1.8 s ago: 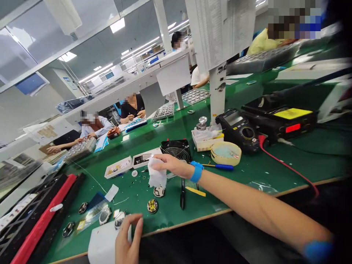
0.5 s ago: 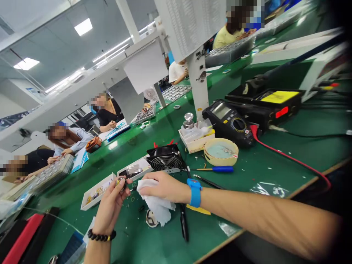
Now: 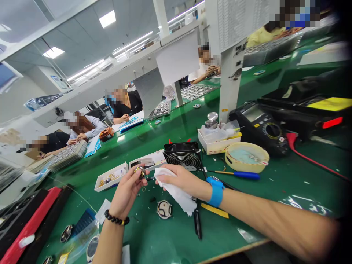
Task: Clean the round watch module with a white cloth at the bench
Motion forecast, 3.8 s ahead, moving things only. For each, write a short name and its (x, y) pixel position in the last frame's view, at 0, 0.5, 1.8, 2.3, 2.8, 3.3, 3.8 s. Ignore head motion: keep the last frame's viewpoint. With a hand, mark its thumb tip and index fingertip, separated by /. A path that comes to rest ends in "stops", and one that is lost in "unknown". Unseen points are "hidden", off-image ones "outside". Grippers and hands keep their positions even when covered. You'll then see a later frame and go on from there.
white cleaning cloth: (177, 191) (173, 186) (171, 187) (174, 186) (173, 177) stops
round black watch module: (140, 172) (144, 173) (146, 175) (148, 178) (156, 179) (155, 179) (153, 181)
left hand: (140, 170)/(145, 165) (147, 174)/(149, 170) (149, 176)/(152, 172) (150, 178)/(150, 175) (155, 180)/(156, 170) (157, 180)/(158, 173) (158, 181)/(160, 174)
right hand: (158, 178)/(157, 179) (159, 173)/(154, 172) (159, 176)/(155, 176) (159, 171)/(164, 179) (161, 175)/(156, 175) stops

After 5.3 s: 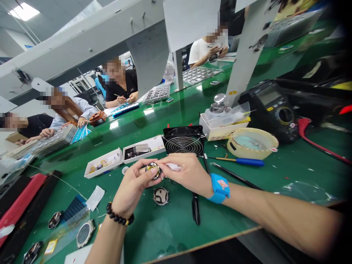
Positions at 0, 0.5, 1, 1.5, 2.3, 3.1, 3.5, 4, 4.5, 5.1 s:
white cleaning cloth: (173, 168) (173, 168) (174, 168) (178, 173) (180, 174) (183, 176) (183, 176) (184, 176) (182, 174) (176, 164)
left hand: (158, 169)/(159, 161) (158, 169)/(158, 161) (159, 169)/(158, 161) (158, 171)/(155, 155) (158, 172)/(156, 155) (156, 172)/(154, 155) (157, 171)/(155, 155) (158, 171)/(157, 157) (159, 168)/(154, 153) (156, 167)/(151, 165)

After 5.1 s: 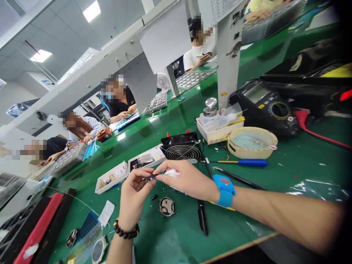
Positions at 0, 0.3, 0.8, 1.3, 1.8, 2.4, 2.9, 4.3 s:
white cleaning cloth: (173, 175) (172, 176) (177, 185) (178, 184) (178, 186) (177, 186) (176, 183) (157, 196)
left hand: (155, 179)/(150, 178) (152, 179)/(150, 180) (150, 181)/(149, 182) (162, 188)/(147, 162) (160, 188)/(151, 167) (156, 184)/(153, 170) (150, 179)/(151, 170) (150, 187)/(149, 188)
right hand: (158, 177)/(154, 175) (157, 180)/(153, 173) (157, 168)/(158, 177) (156, 171)/(161, 178) (155, 172)/(160, 180) (155, 175)/(155, 179) (161, 172)/(155, 169) (156, 177)/(161, 179)

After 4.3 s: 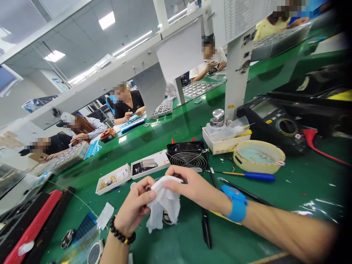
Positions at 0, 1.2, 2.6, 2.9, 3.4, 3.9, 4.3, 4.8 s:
white cleaning cloth: (163, 202) (155, 196) (154, 178) (152, 179) (152, 179) (159, 178) (157, 181) (162, 183)
left hand: (157, 192)/(155, 192) (143, 181)/(143, 187) (131, 174)/(131, 179) (128, 174)/(127, 183) (127, 172)/(128, 180) (130, 169)/(133, 179) (132, 170)/(134, 181) (146, 183)/(147, 186)
right hand: (163, 182)/(167, 185) (161, 182)/(167, 185) (167, 165)/(163, 165) (166, 166)/(165, 170) (168, 159)/(168, 168) (166, 162)/(169, 168) (167, 162)/(169, 167) (167, 161)/(164, 162)

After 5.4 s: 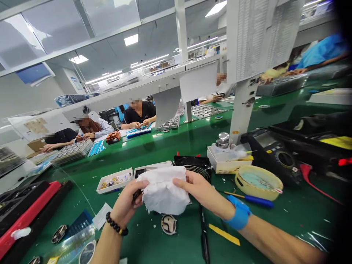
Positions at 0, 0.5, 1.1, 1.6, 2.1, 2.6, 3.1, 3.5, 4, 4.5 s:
white cleaning cloth: (163, 190) (164, 187) (163, 186) (165, 187) (163, 184) (164, 181) (171, 193) (175, 222) (173, 217) (172, 211)
left hand: (148, 182)/(145, 189) (145, 181)/(143, 189) (142, 180)/(139, 185) (137, 177)/(142, 179) (141, 178)/(139, 183) (143, 182)/(143, 175) (141, 184)/(140, 171) (163, 194)/(163, 188) unknown
right hand: (174, 180)/(168, 176) (176, 182)/(167, 180) (174, 179)/(167, 178) (182, 179)/(171, 180) (174, 180)/(174, 184) (179, 181)/(172, 174) (188, 195)/(183, 204) (180, 226)/(170, 241) unknown

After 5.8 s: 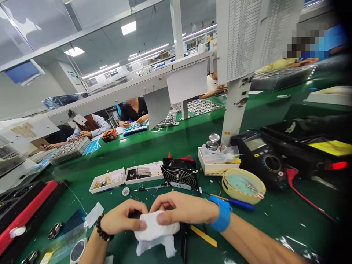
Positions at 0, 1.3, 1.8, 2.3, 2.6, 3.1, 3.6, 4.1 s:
white cleaning cloth: (157, 232) (170, 207) outside (237, 135) (217, 138) (216, 143) stops
round black watch module: hidden (157, 227) (148, 215) (141, 204) (138, 199) (139, 192) (136, 191) (136, 190)
left hand: (148, 226)/(143, 226) (153, 219)/(148, 223) unknown
right hand: (156, 227)/(150, 216) (160, 209)/(159, 196) outside/(310, 99) (232, 138)/(226, 137) (225, 144)/(212, 140) (223, 148)/(211, 144) (223, 146)/(212, 142) (222, 146)/(213, 145)

